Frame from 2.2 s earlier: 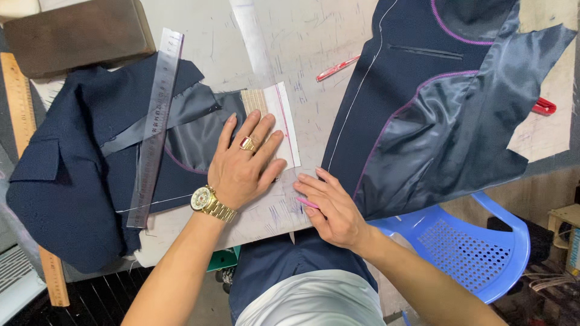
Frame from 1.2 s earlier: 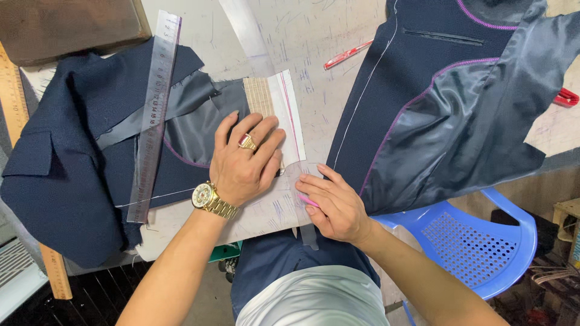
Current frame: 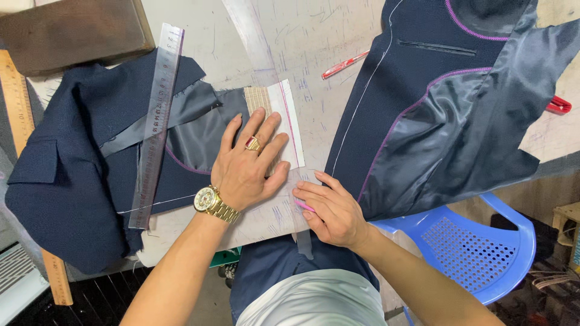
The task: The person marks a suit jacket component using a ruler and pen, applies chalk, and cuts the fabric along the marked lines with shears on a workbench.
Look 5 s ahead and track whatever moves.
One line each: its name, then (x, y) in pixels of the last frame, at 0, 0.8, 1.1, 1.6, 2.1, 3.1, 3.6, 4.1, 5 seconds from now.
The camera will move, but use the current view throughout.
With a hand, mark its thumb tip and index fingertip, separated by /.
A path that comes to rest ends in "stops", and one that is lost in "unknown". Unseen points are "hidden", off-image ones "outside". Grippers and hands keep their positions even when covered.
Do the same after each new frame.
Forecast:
pink tailor's chalk: (305, 206) (306, 205) (308, 203) (312, 201) (312, 201) (312, 200) (311, 199) (313, 200) (315, 196)
right hand: (302, 211)/(303, 204) (302, 210)/(304, 204) (305, 209)/(307, 202) (309, 206)/(310, 200) (309, 206)/(310, 201) (308, 205)/(310, 200) (309, 205)/(310, 200) (310, 204)/(310, 198) (315, 200)/(309, 192)

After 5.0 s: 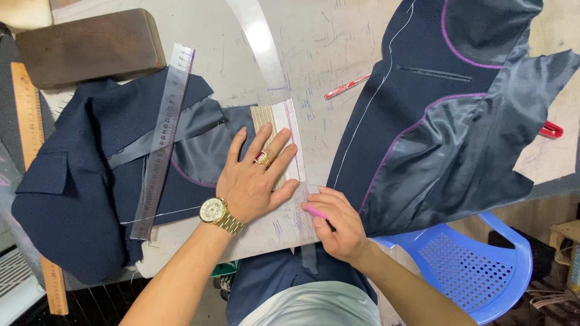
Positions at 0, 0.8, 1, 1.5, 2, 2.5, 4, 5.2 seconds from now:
clear curved ruler: (285, 116) (283, 112) (284, 113) (283, 113) (282, 113) (283, 112) (263, 122) (277, 117)
pink tailor's chalk: (315, 212) (310, 115) (304, 97) (298, 90) (297, 89) (304, 132) (573, 158) (573, 158)
left hand: (298, 180)/(296, 146) (294, 179)/(293, 142) (294, 180)/(291, 142) (293, 178)/(290, 142) (293, 180)/(291, 142) (295, 180)/(292, 141) (293, 179)/(280, 147) (305, 174)/(295, 146)
right hand: (316, 216)/(309, 208) (313, 120)/(310, 108) (303, 106)/(308, 90) (299, 98)/(300, 85) (298, 97)/(297, 94) (304, 142)/(303, 134) outside outside

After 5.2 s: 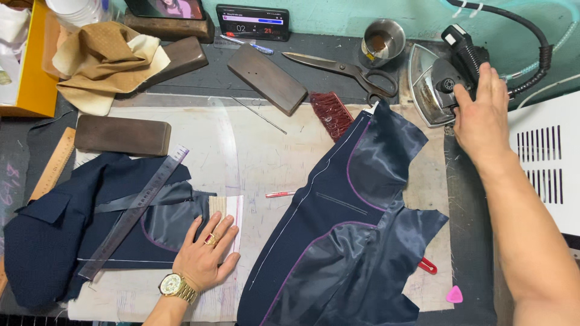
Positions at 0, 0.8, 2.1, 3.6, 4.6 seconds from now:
clear curved ruler: (233, 204) (242, 194) (169, 183) stops
large tailor's shears: (349, 70) (344, 85) outside (234, 312) (229, 312)
left hand: (239, 253)/(237, 229) (224, 301)/(209, 291) (218, 245)/(229, 232) (215, 256)/(217, 257) (216, 256)/(218, 258)
right hand: (460, 111)/(458, 90) (356, 106)/(360, 78) outside outside outside

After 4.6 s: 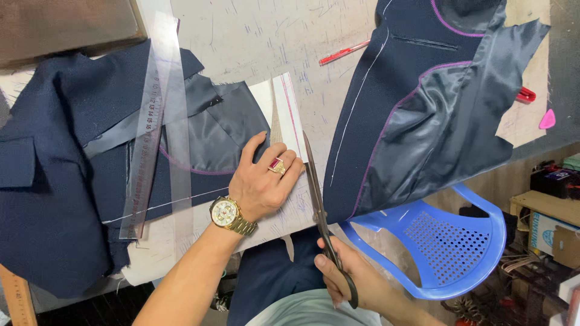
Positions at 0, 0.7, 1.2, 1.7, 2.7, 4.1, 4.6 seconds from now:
large tailor's shears: (321, 217) (319, 202) (319, 202) (317, 192) (319, 188) (315, 176) (315, 168)
left hand: (294, 159)/(295, 162) (295, 161)/(298, 162) (301, 159)/(298, 163) (304, 162)/(300, 160) stops
right hand: (317, 258)/(315, 256) (311, 240)/(315, 242) (312, 242)/(314, 241) (310, 232)/(310, 228) (315, 233)/(314, 232) (310, 220)/(309, 217) (310, 212)/(310, 207)

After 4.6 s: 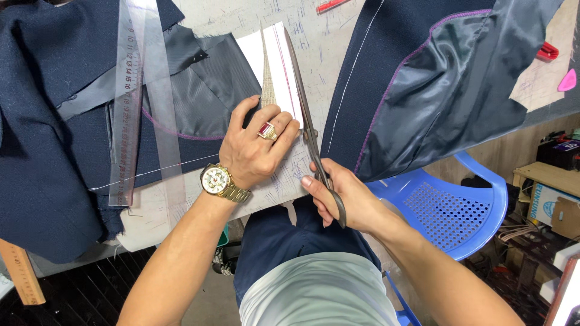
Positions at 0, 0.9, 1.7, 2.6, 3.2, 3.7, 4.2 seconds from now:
large tailor's shears: (311, 135) (309, 131) (309, 124) (354, 107) (361, 123) (331, 31) outside
left hand: (297, 128)/(295, 123) (296, 127)/(294, 123) (296, 127)/(294, 124) (284, 49)/(281, 47) (291, 198)/(288, 189) (289, 90)/(275, 57) (242, 141)/(231, 129)
right hand: (305, 181)/(305, 176) (306, 179)/(305, 176) (305, 173)/(306, 172) (360, 157)/(351, 159) (372, 164)/(380, 172) (345, 89)/(363, 87) outside

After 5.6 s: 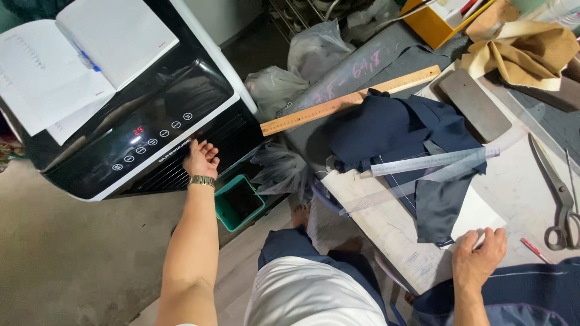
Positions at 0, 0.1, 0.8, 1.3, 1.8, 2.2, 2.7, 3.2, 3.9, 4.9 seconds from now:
clear curved ruler: (462, 167) (462, 167) (462, 167) (532, 136) outside stops
large tailor's shears: (562, 190) (562, 190) (562, 190) (562, 190) (562, 190) (562, 190) (562, 190) (562, 190) (562, 190) (528, 253)
clear straight ruler: (435, 160) (435, 160) (435, 160) (435, 160) (463, 156) (515, 127) stops
navy jacket panel with flap pocket: (408, 145) (408, 145) (408, 145) (408, 145) (408, 145) (406, 141) (431, 139) (401, 148) (413, 141) (407, 152)
left hand: (196, 140)/(205, 141) (197, 139)/(204, 141) (386, 212)/(381, 186) (421, 116)/(454, 99) (428, 156)/(425, 150) (397, 199)/(423, 187) (392, 143)/(418, 136) (475, 192)/(534, 163) (482, 193)/(507, 194) (447, 232)/(472, 220)
right hand: (475, 233)/(478, 240) (471, 234)/(481, 232) (431, 235)/(457, 229) (438, 250)/(443, 236) (438, 241)/(450, 231) (429, 240)/(446, 226) (542, 214)/(549, 196) (485, 216)/(483, 212) (496, 252)/(502, 252) (504, 269)/(498, 271)

